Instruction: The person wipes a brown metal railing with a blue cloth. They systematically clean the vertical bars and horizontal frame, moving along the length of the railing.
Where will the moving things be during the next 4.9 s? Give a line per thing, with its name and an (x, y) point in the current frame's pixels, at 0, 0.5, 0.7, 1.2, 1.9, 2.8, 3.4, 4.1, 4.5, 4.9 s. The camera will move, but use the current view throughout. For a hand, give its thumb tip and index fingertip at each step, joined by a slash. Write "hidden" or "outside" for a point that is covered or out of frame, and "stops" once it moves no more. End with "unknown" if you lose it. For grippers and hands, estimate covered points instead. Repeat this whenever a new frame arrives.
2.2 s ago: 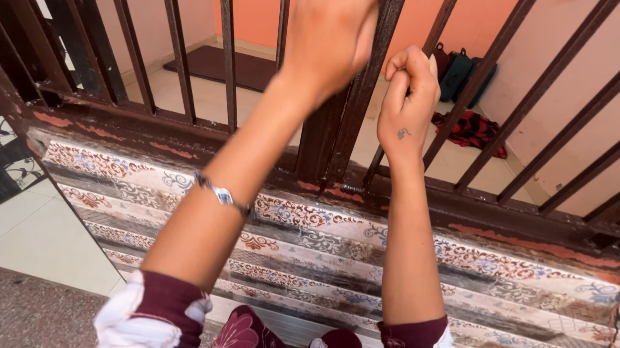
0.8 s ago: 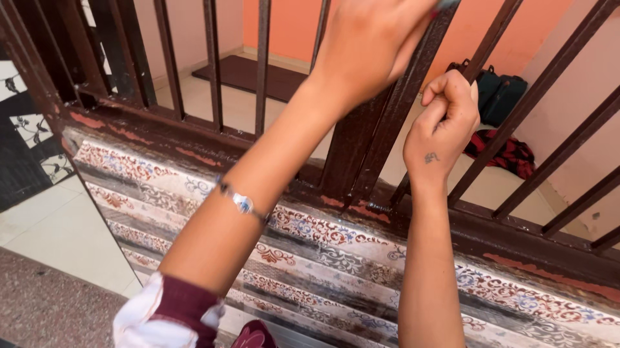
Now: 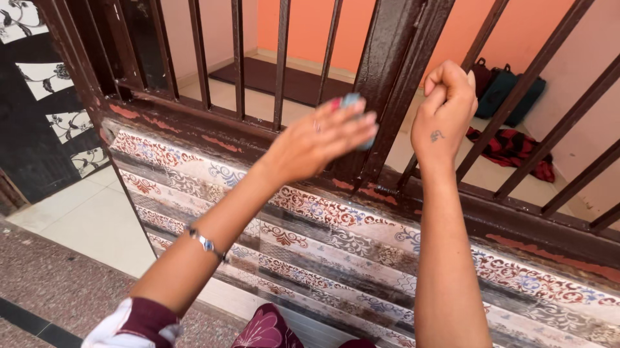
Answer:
blue cloth: (355, 108) (454, 9) (398, 46) (354, 157) (400, 92) outside (342, 16) (324, 87) (327, 85) (329, 83)
left hand: (336, 129)/(377, 122) (417, 38)/(432, 15) (402, 83)/(420, 60) (355, 182)/(371, 171) (388, 114)/(406, 98) outside (352, 11)/(347, 15) (332, 96)/(327, 82) (362, 11)/outside unknown
right hand: (446, 83)/(440, 95) (449, 83)/(442, 90) (448, 83)/(441, 92) (446, 85)/(437, 93) (444, 88)/(437, 94) (378, 38)/(391, 6) (377, 55)/(384, 14) (365, 71)/(363, 66) (365, 71)/(366, 62) (365, 72)/(364, 71)

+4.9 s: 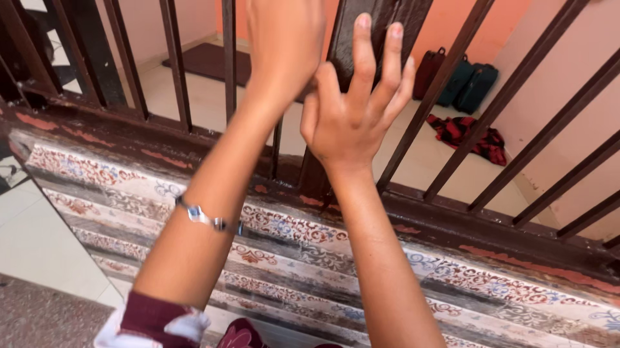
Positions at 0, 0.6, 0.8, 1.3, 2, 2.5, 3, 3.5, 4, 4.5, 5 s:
blue cloth: (288, 93) (292, 89) (284, 125) outside outside (291, 91) (297, 64) (303, 32) (289, 130) outside outside
right hand: (325, 84)/(323, 82) (321, 94)/(318, 99) (319, 94)/(319, 102) (319, 100)/(321, 107) (315, 109)/(314, 113) (314, 110)/(313, 113) (317, 116)/(316, 118) (317, 114)/(316, 115) (314, 118)/(314, 118) (294, 54)/(311, 26) (296, 55)/(318, 34)

